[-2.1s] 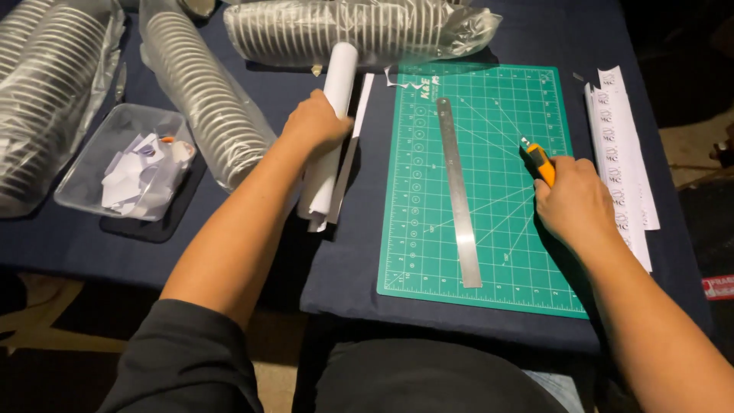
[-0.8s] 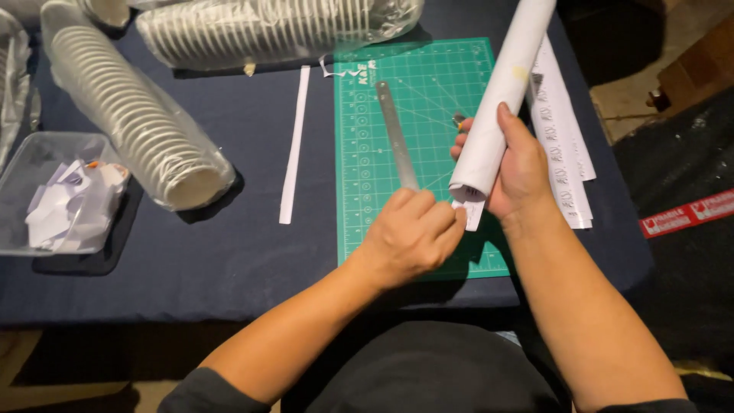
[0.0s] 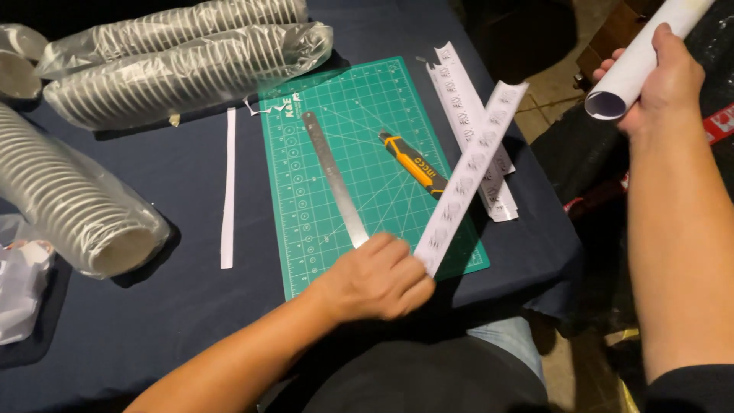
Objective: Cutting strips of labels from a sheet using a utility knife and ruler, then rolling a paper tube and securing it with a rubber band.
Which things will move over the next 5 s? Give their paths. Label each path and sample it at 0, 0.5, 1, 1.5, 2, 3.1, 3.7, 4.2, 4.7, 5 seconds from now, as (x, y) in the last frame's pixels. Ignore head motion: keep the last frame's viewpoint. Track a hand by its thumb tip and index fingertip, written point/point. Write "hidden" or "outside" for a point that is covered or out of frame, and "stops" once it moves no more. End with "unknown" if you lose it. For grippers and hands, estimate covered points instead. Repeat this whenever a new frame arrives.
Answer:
rolled white paper tube: (665, 32) (632, 59) (534, 75) (394, 145) (362, 155) (359, 142) (349, 134) (355, 134) (351, 136) (348, 139)
yellow and black utility knife: (415, 165) (415, 165) (340, 161) (259, 175) (241, 188) stops
steel ruler: (339, 193) (339, 193) (339, 193) (292, 223) (263, 229) stops
printed label strip: (471, 174) (470, 130) (469, 139) stops
piece of beige masking tape: (573, 40) (651, 37) (549, 52) (394, 117) (361, 140) (365, 158) (355, 161) (352, 163) (347, 165) (343, 165)
left hand: (431, 270)/(404, 288) (504, 199)/(485, 187) (395, 196)/(373, 186) (307, 211)/(290, 205) (345, 184)/(339, 157) (343, 161)/(340, 157) (342, 167)/(332, 161) (343, 171)/(335, 168) stops
right hand: (661, 27)/(634, 43) (634, 69)/(592, 85) (549, 84)/(513, 97) (408, 143)/(384, 174) (369, 206)/(367, 169) (360, 232)/(381, 169) (365, 223)/(380, 164) (366, 226)/(385, 165) (366, 228)/(372, 169) (365, 230)/(368, 170)

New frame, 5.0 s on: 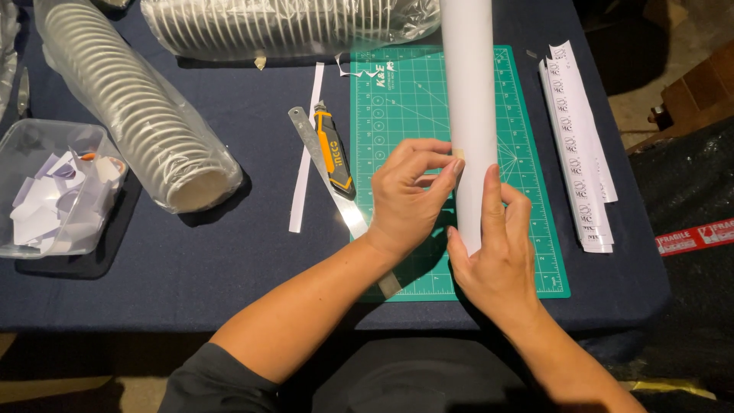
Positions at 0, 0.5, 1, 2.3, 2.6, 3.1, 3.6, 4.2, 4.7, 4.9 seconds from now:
rolled white paper tube: (474, 126) (469, 135) (479, 140) (487, 140) (487, 140) (483, 139) (480, 138) (478, 138) (477, 138) (485, 139)
left hand: (458, 160)/(457, 157) (454, 158)/(453, 155) (470, 170)/(457, 160) (466, 169)/(463, 160) (467, 173)/(462, 161) (464, 171)/(459, 163) stops
right hand: (455, 228)/(496, 167) (449, 236)/(499, 162) (463, 226)/(503, 162) (463, 228)/(516, 165) (466, 227)/(519, 168) (462, 228)/(514, 167) (456, 228)/(508, 167) (457, 230)/(509, 167) (459, 232)/(508, 169) (461, 228)/(515, 167)

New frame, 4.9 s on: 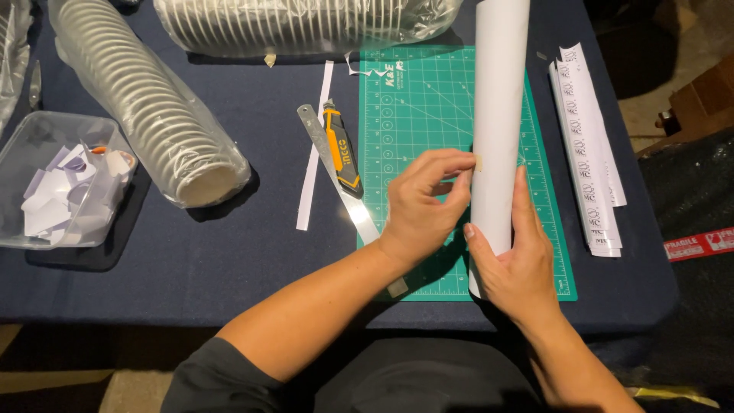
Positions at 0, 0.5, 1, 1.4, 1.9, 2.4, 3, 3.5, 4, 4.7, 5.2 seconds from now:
rolled white paper tube: (497, 140) (494, 140) (488, 144) (493, 147) (487, 153) (486, 161) (485, 160) (489, 166) (490, 171) (486, 175) (485, 176)
piece of beige masking tape: (477, 164) hidden hidden hidden hidden hidden hidden (473, 172) (477, 175) (484, 182) (483, 187)
left hand: (469, 171)/(474, 161) (470, 174)/(471, 169) (463, 177)/(460, 176) (464, 173)/(464, 173) (469, 170)/(462, 174) (465, 170)/(459, 173) (467, 168)/(460, 173) (470, 172)/(471, 176) (473, 180)/(470, 181) (477, 171)/(477, 167) (472, 178)/(467, 178)
right hand: (470, 229)/(526, 168) (472, 220)/(525, 172) (474, 227)/(522, 175) (475, 230)/(531, 167) (471, 235)/(524, 168) (470, 243)/(516, 178) (468, 239)/(516, 175) (466, 232)/(503, 173) (475, 233)/(486, 185) (494, 243)/(460, 218) (488, 243)/(460, 216)

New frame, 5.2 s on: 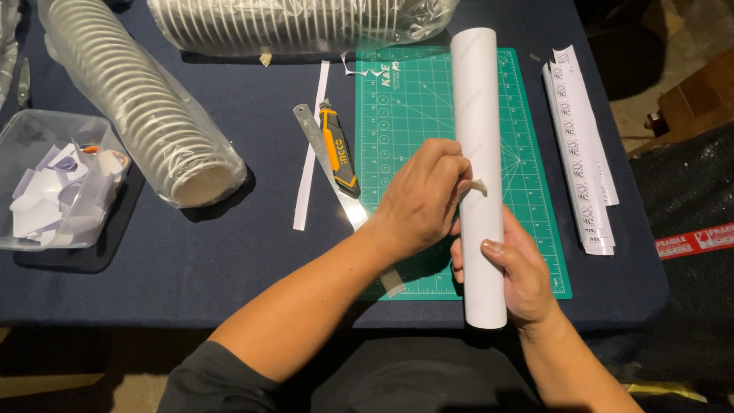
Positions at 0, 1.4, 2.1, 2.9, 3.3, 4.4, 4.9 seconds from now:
rolled white paper tube: (481, 176) (493, 169) (485, 169) (485, 169) (481, 172) (487, 198) (483, 197)
piece of beige masking tape: (478, 186) (495, 174) (481, 180) (482, 180) (474, 184) (493, 182) (488, 184)
left hand: (468, 177)/(463, 177) (471, 173)/(474, 159) (461, 170)/(459, 171) (456, 167)/(455, 174) (455, 178)/(454, 183) (481, 190)/(472, 187) (474, 182)/(468, 187)
right hand: (484, 241)/(456, 216) (509, 242)/(474, 219) (495, 242)/(465, 217) (495, 240)/(466, 215) (493, 244)/(468, 209) (522, 240)/(476, 239) (519, 242)/(469, 222)

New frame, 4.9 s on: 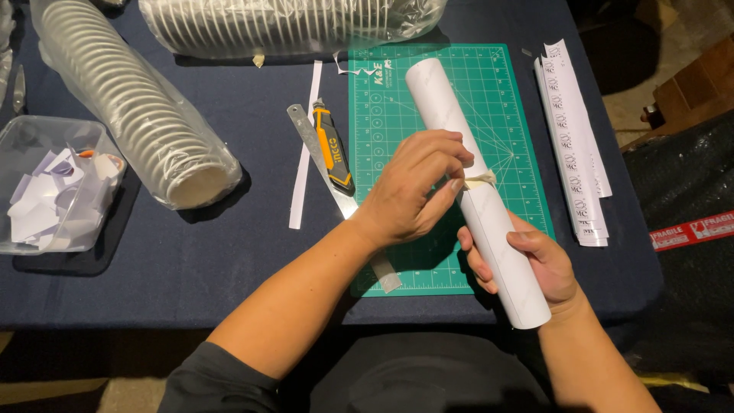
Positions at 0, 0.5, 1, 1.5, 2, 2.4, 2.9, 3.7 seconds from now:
piece of beige masking tape: (479, 179) (475, 177) (476, 175) (470, 176) (467, 179) (464, 179) (459, 170) (298, 68)
left hand: (465, 177)/(460, 182) (459, 177)/(452, 180) (467, 177)/(456, 179) (461, 173)/(453, 176) (463, 175)/(454, 178) (458, 173)/(453, 174) (452, 169)/(452, 172) (303, 71)/(282, 96)
right hand: (511, 235)/(462, 217) (501, 234)/(459, 208) (499, 234)/(460, 207) (491, 232)/(458, 206) (481, 236)/(455, 200) (480, 234)/(451, 201) (488, 229)/(456, 202) (492, 230)/(460, 207)

